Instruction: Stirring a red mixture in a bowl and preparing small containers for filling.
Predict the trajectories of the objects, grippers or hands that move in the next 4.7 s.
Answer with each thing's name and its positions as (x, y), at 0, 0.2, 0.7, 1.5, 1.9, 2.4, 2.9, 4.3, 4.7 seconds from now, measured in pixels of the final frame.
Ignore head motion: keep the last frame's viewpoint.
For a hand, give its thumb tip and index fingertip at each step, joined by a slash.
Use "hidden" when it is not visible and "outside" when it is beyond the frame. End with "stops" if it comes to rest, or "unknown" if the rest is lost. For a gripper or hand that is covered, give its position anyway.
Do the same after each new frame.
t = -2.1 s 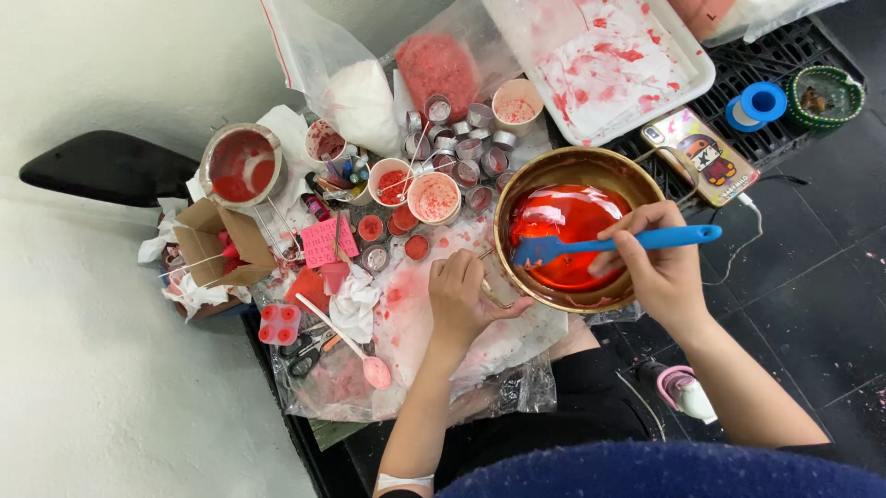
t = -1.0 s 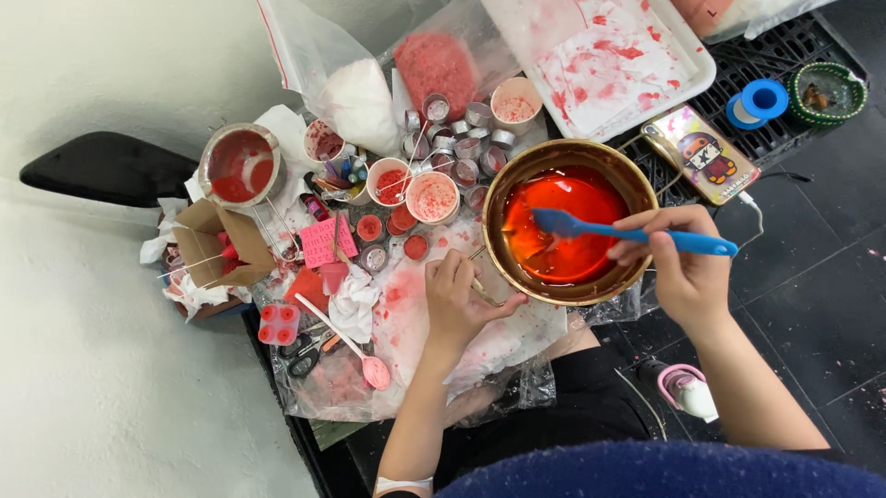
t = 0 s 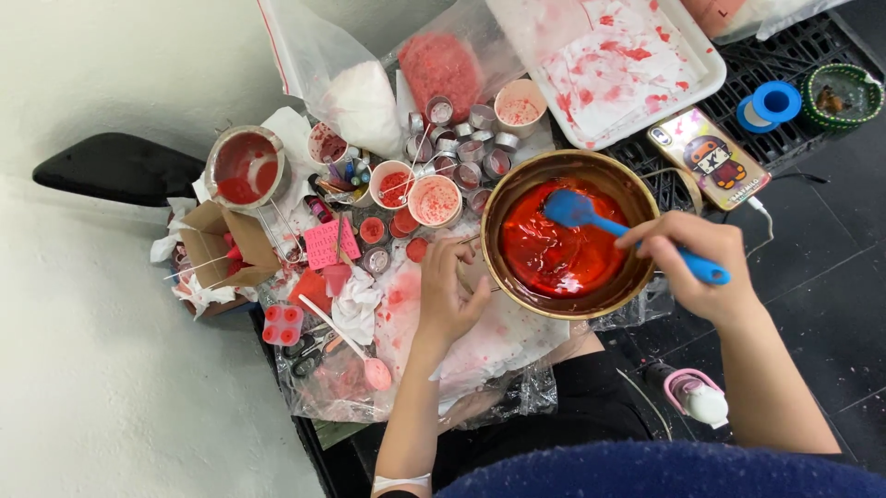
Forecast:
blue silicone spatula: (630, 237) (656, 231) (577, 240) (568, 228) (609, 226) (621, 219) (620, 249) (569, 253) (573, 270)
left hand: (486, 281)/(468, 260) (472, 280)/(463, 258) (464, 281)/(465, 257) (466, 279)/(462, 253) (466, 279)/(462, 227) (469, 279)/(465, 231) (466, 277)/(461, 228) (461, 268)/(463, 229) (458, 266)/(459, 230)
right hand: (655, 237)/(648, 252) (670, 229)/(670, 233) (576, 250)/(579, 239) (570, 238)/(571, 228) (615, 216)/(619, 212) (632, 204)/(634, 208) (636, 258)/(630, 252) (584, 257)/(575, 261) (590, 266)/(580, 279)

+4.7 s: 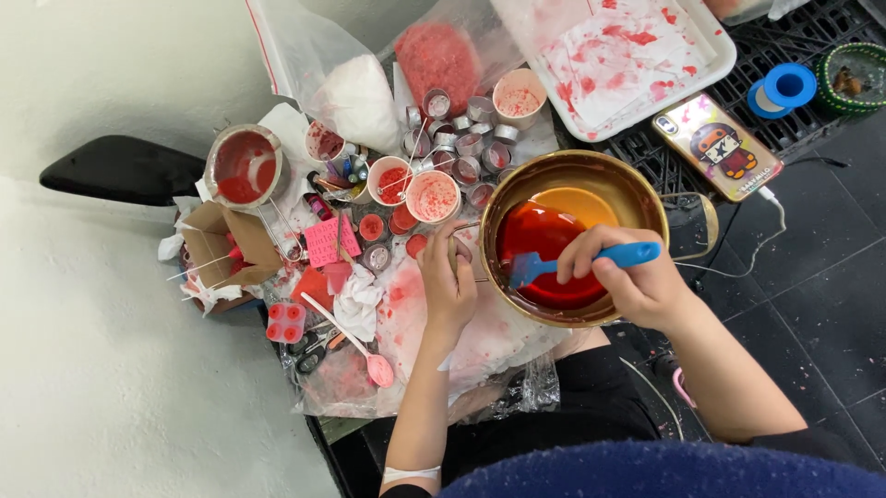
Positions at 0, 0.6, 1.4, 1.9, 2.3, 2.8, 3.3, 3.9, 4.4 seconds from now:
blue silicone spatula: (577, 263) (570, 256) (641, 248) (682, 197) (645, 177) (586, 176) (611, 228) (660, 243) (591, 267)
gold two-handled pot: (573, 238) (570, 237) (570, 235) (579, 232) (576, 233) (577, 234) (575, 238) (583, 232) (524, 240)
left hand: (462, 259)/(463, 222) (462, 258)/(462, 224) (464, 257)/(461, 227) (475, 269)/(478, 231) (475, 274)/(479, 235) (476, 274)/(479, 233) (473, 258)/(478, 233) (475, 245)/(488, 230) (416, 270)/(429, 251)
right hand: (595, 259)/(585, 272) (589, 257)/(577, 268) (659, 239)/(648, 261) (675, 194)/(697, 193) (642, 177)/(658, 166) (588, 184)/(592, 173) (628, 238)/(613, 231) (686, 244)/(671, 256) (604, 294)/(603, 289)

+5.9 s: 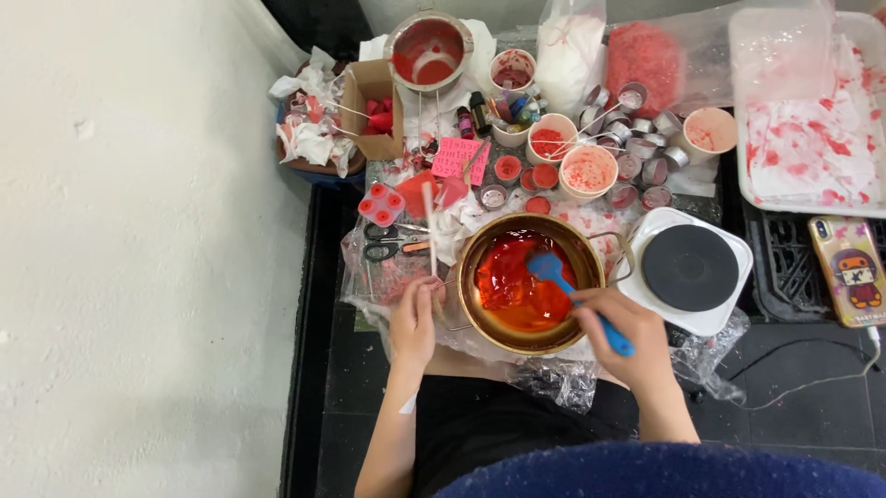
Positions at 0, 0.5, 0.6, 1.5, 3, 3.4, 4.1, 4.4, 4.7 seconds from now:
blue silicone spatula: (576, 297) (556, 290) (539, 295) (548, 291) (561, 298) (561, 313) (566, 299) (569, 291) (581, 309)
pink-coated long white spoon: (432, 249) (433, 268) (433, 268) (451, 235) (425, 249) stops
left hand: (425, 289)/(433, 280) (393, 297)/(395, 294) (385, 296)/(383, 294) (446, 260)/(450, 258) (422, 256)/(420, 248) (448, 315)/(433, 281) (404, 259)/(400, 247) (404, 257)/(399, 247) (405, 266)/(404, 256)
right hand: (580, 312)/(579, 309) (558, 312)/(562, 304) (536, 332)/(545, 314) (559, 309)/(556, 301) (575, 310)/(575, 307) (584, 311)/(576, 318) (581, 306)/(575, 303) (583, 297)/(575, 292) (607, 300)/(593, 314)

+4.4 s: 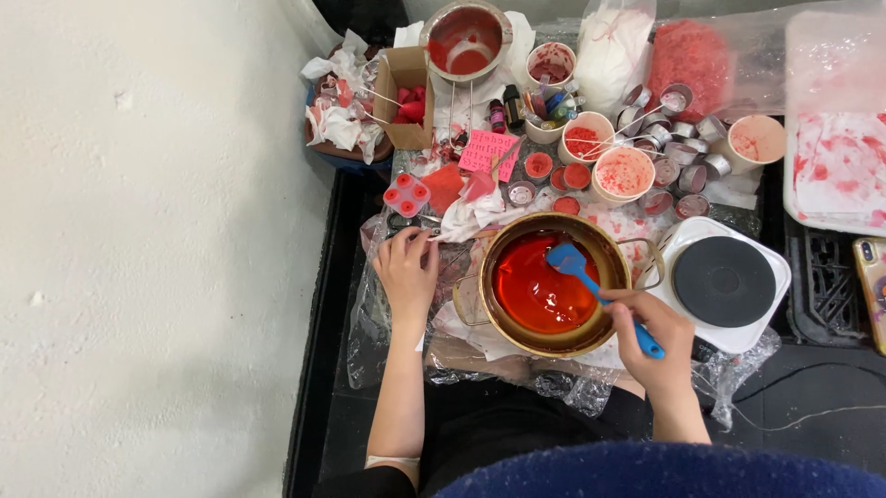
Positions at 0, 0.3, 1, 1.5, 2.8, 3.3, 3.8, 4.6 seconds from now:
blue silicone spatula: (601, 296) (610, 315) (595, 302) (587, 312) (581, 304) stops
left hand: (432, 245)/(428, 235) (433, 254)/(434, 244) (433, 260)/(431, 253) (464, 262)/(460, 250) (426, 263)/(425, 256) (415, 287)/(409, 268) (420, 279)/(416, 276) (422, 281)/(414, 279)
right hand: (616, 304)/(607, 298) (639, 310)/(623, 323) (610, 309)/(601, 302) (602, 317)/(591, 311) (596, 314)/(588, 305) (605, 308)/(592, 302) (600, 309)/(591, 310) (597, 312)/(586, 307)

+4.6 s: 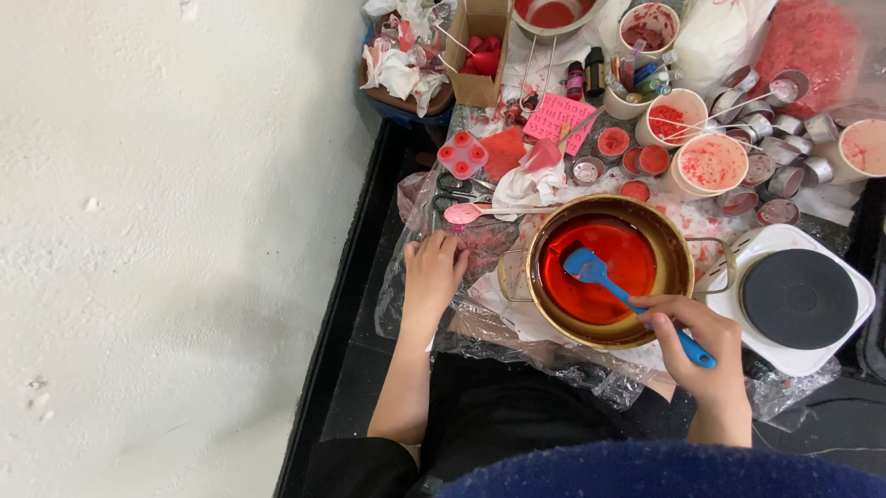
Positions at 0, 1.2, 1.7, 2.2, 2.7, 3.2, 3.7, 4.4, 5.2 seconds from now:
left hand: (466, 251)/(460, 249) (479, 250)/(475, 239) (547, 262)/(557, 255) (545, 253)/(546, 245) (521, 267)/(536, 257) (457, 256)/(454, 242) (464, 258)/(459, 244) stops

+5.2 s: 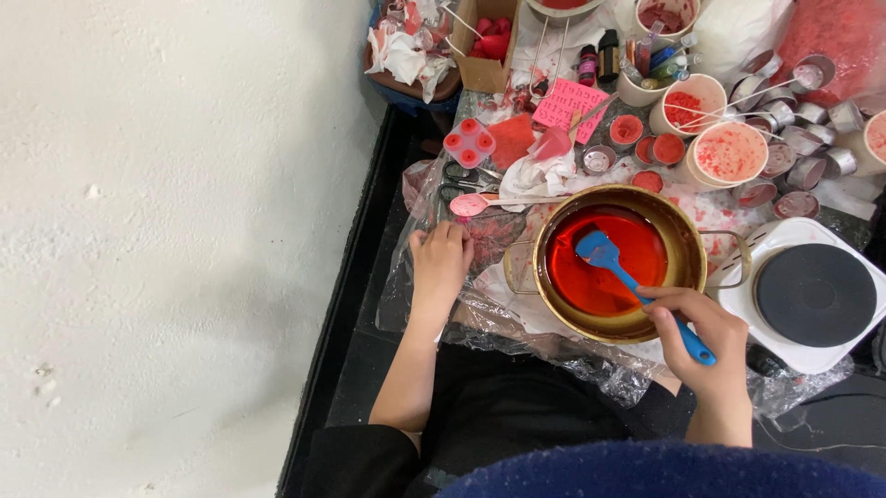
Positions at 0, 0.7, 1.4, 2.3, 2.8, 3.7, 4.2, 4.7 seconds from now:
blue silicone spatula: (642, 295) (641, 294) (641, 293) (643, 293) (644, 293) (642, 293) (659, 289) (644, 284)
left hand: (469, 241)/(464, 239) (472, 259)/(473, 253) (480, 258)/(478, 256) (488, 257)/(486, 252) (484, 259)/(485, 249) (577, 265)/(557, 261) (490, 235)/(498, 219) (487, 254)/(487, 249)
right hand: (656, 306)/(651, 303) (656, 305)/(651, 301) (656, 306)/(651, 301) (658, 305)/(654, 300) (658, 304)/(654, 299) (655, 306)/(651, 301) (679, 298)/(671, 297) (660, 299)/(656, 297)

